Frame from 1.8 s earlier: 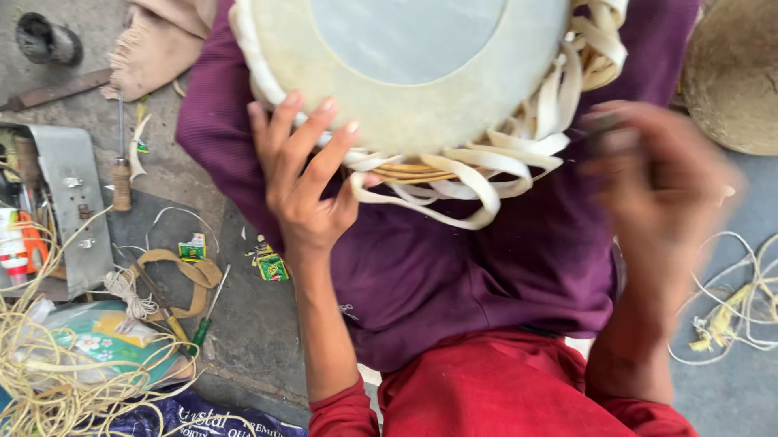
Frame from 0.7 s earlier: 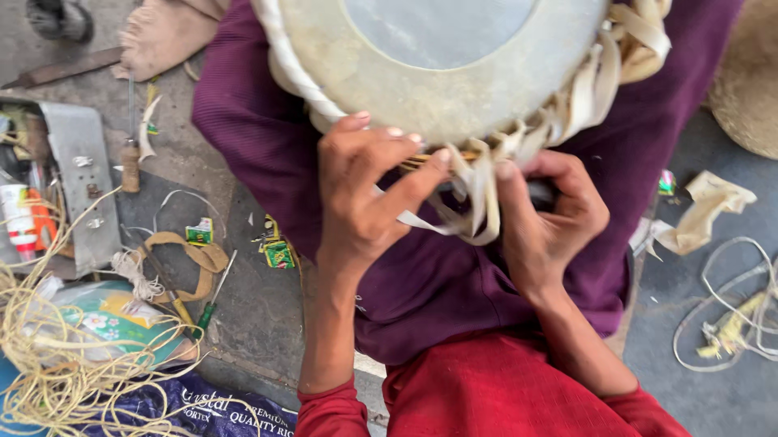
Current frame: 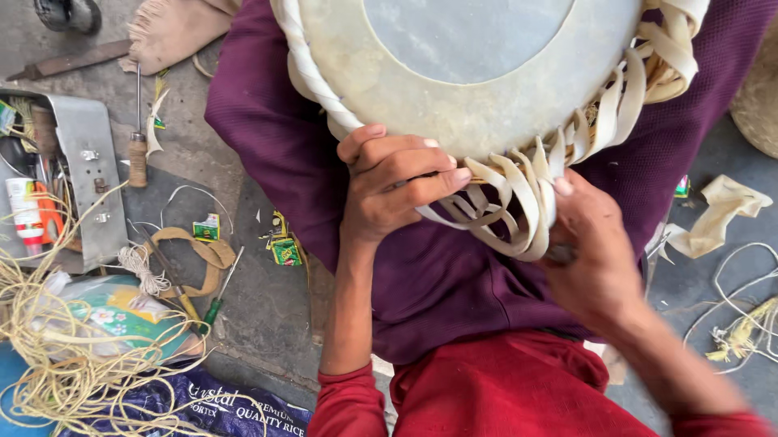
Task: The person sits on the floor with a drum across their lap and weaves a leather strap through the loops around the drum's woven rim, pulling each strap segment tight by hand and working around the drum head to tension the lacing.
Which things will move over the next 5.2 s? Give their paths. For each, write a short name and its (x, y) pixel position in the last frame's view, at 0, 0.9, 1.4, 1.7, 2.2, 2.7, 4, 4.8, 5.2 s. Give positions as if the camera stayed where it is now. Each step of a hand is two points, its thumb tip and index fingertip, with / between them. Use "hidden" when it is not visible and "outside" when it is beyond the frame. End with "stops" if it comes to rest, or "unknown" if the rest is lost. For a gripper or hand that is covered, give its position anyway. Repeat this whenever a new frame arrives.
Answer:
drum with pale hide head: (468, 70) (490, 80) (490, 80) (490, 80) (525, 69) (551, 33) (600, 109) (712, 108) (712, 108)
cream leather lacing strap: (511, 206) (412, 270) (488, 224) (530, 270) (640, 382) outside outside outside outside
small dark metal hand tool: (559, 252) (631, 199) (675, 167) hidden hidden hidden outside outside outside
left hand: (456, 170)/(465, 182) (394, 313)/(366, 304) (507, 273)/(478, 257) (549, 335)/(537, 331) (526, 336)/(557, 315) (467, 288)/(502, 243) (603, 407)/(572, 351) (738, 375)/(696, 366) outside
right hand: (561, 191)/(529, 188) (541, 247)/(533, 249) (666, 164)/(665, 146) (643, 240)/(696, 228) (684, 395)/(672, 363) outside outside outside outside

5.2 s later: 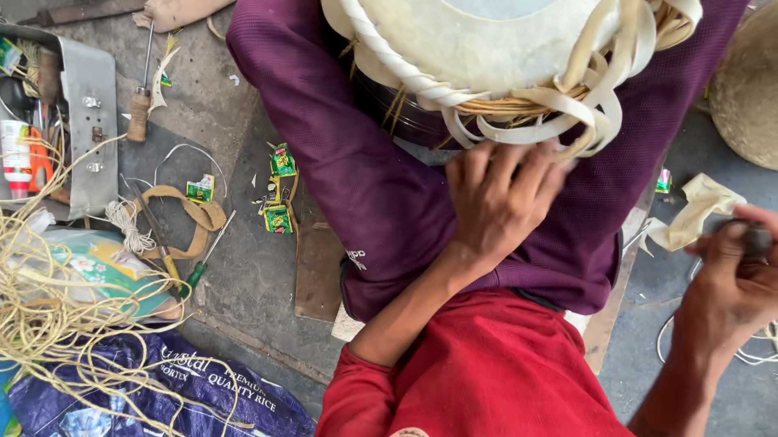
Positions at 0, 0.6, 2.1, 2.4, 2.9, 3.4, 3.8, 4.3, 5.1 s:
drum with pale hide head: (498, 51) (498, 51) outside outside outside outside outside (645, 48) (672, 97)
cream leather lacing strap: (571, 121) (540, 149) (605, 119) outside (535, 60) (532, 41) outside (662, 139) (687, 176)
small dark metal hand tool: (751, 238) hidden hidden hidden hidden (412, 40) hidden hidden (628, 262)
left hand: (561, 172)/(548, 159) (562, 272)/(549, 238) outside outside (423, 87)/(425, 39) (511, 159)/(448, 161) outside outside/(482, 30) (484, 71)/(506, 87)
right hand: (722, 230)/(729, 218) (494, 155)/(496, 123) (515, 150)/(490, 175) outside (465, 124)/(469, 101) (431, 82)/(420, 40) (446, 20)/(429, 46) (638, 124)/(620, 207) (715, 183)/(680, 252)

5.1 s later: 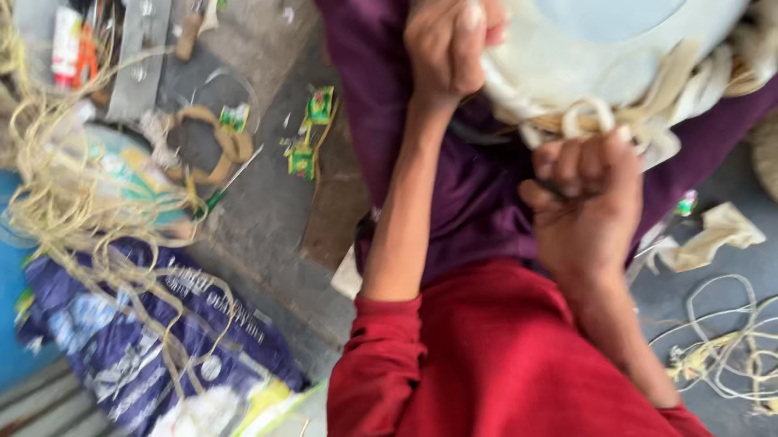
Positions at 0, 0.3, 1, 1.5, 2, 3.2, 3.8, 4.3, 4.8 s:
drum with pale hide head: (608, 51) outside outside outside outside outside outside outside outside
cream leather lacing strap: (608, 119) (664, 80) (679, 102) (574, 21) outside outside outside (568, 34) outside
small dark metal hand tool: (553, 188) (573, 124) (617, 112) (650, 102) (674, 87) (669, 5) hidden hidden hidden
left hand: (469, 4)/(489, 27) (547, 95)/(556, 54) (706, 137)/(664, 133) (591, 16)/(541, 14) outside outside outside outside outside
right hand: (625, 125)/(593, 185) (631, 112)/(590, 108) (665, 166)/(671, 150) (639, 63)/(654, 49) (656, 26)/outside outside outside outside outside

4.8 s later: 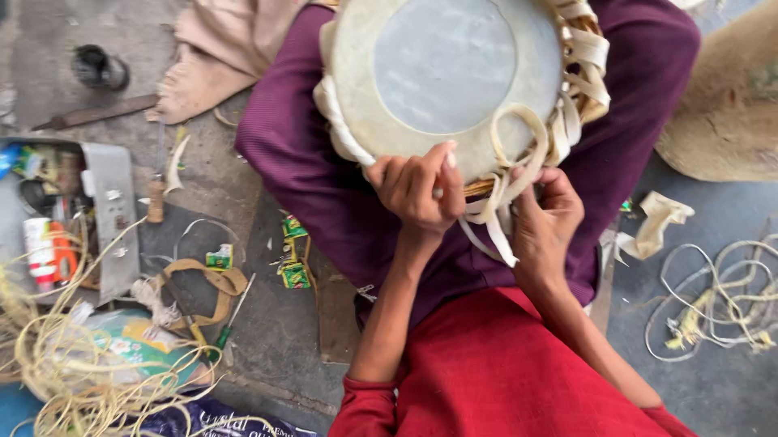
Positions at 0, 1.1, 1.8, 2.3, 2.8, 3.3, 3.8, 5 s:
drum with pale hide head: (450, 83) (465, 97) (460, 57) (468, 90) (466, 81) (458, 97) (450, 87) (450, 87)
cream leather lacing strap: (501, 188) (531, 185) (525, 145) (527, 165) (522, 162) (510, 180) (513, 160) (537, 154)
left hand: (446, 157)/(451, 144) (470, 170)/(471, 160) (493, 142)/(481, 133) (502, 171)/(493, 173) (502, 172)/(493, 165) (386, 197)/(381, 197) (470, 170)/(474, 156) (490, 157)/(487, 159)
right hand: (524, 174)/(523, 179) (551, 178)/(536, 175) (540, 154)/(549, 149) (538, 162)/(554, 156) (546, 147)/(556, 159) (522, 166)/(529, 176) (528, 159)/(526, 161) (542, 146)/(536, 151)

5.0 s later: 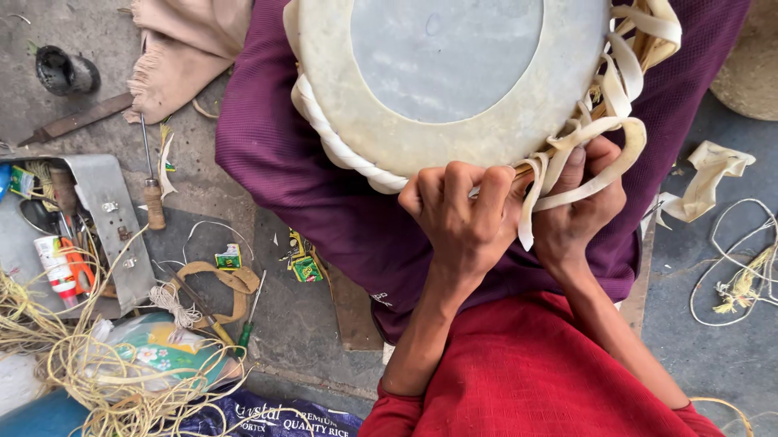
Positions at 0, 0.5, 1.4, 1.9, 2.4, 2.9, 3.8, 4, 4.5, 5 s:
drum with pale hide head: (450, 79) (451, 62) (468, 82) (467, 115) stops
cream leather lacing strap: (571, 164) (568, 159) (506, 199) (463, 237) (467, 232) (477, 213) (511, 201) (541, 187) (509, 191) (515, 186)
small dark metal hand tool: hidden (552, 199) (578, 221) (589, 215) (586, 169) (597, 167) (617, 165) (648, 158) (635, 152) (620, 145)
left hand: (508, 175)/(505, 183) (517, 161)/(506, 165) (501, 190)/(496, 181) (437, 287)/(441, 293) (450, 282)/(446, 254) (459, 266)/(442, 232) (429, 213)/(416, 204) (452, 207)/(460, 202) (485, 203)/(496, 198) (490, 201)/(490, 209)
right hand: (577, 148)/(569, 152) (573, 158)/(574, 160) (595, 207)/(605, 192) (597, 178)/(583, 195) (615, 163)/(591, 167) (614, 172)/(612, 187) (590, 175)/(613, 144) (620, 158)/(654, 137) (554, 187)/(555, 174) (558, 155)/(564, 151)

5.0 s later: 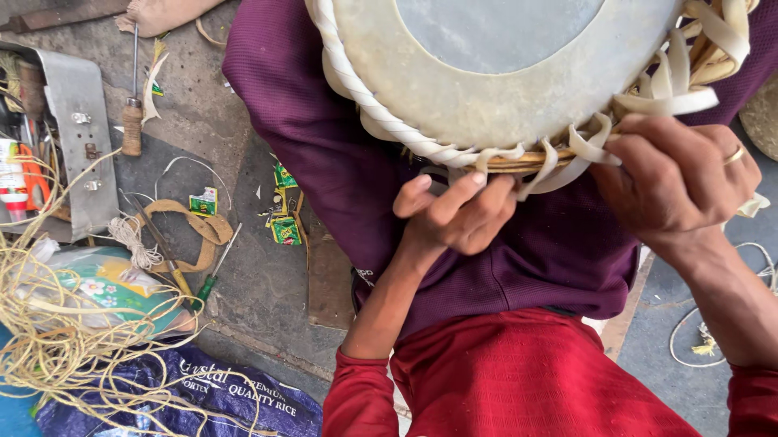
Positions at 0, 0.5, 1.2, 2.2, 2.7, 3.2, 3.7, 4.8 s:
drum with pale hide head: (501, 67) (484, 58) (474, 56) (474, 59) (483, 66) (493, 68) (502, 76) (508, 51)
cream leather lacing strap: (541, 170) (550, 160) (558, 160) (475, 190) (534, 186) (604, 178) (594, 201) (593, 173)
small dark metal hand tool: (675, 143) (664, 128) (647, 163) (670, 165) hidden hidden hidden hidden
left hand: (507, 183)/(505, 193) (513, 182)/(525, 181) (506, 173)/(524, 160) (444, 219)/(420, 221) (442, 158)/(442, 142) (442, 132)/(440, 140) (486, 176)/(448, 135) (503, 164)/(515, 162)
right hand: (599, 143)/(610, 136) (595, 158)/(596, 147) (616, 177)/(654, 166) (644, 142)/(673, 136) (582, 223)/(579, 199) (723, 225)/(689, 246) (643, 299)/(634, 280) (670, 260)/(658, 204)

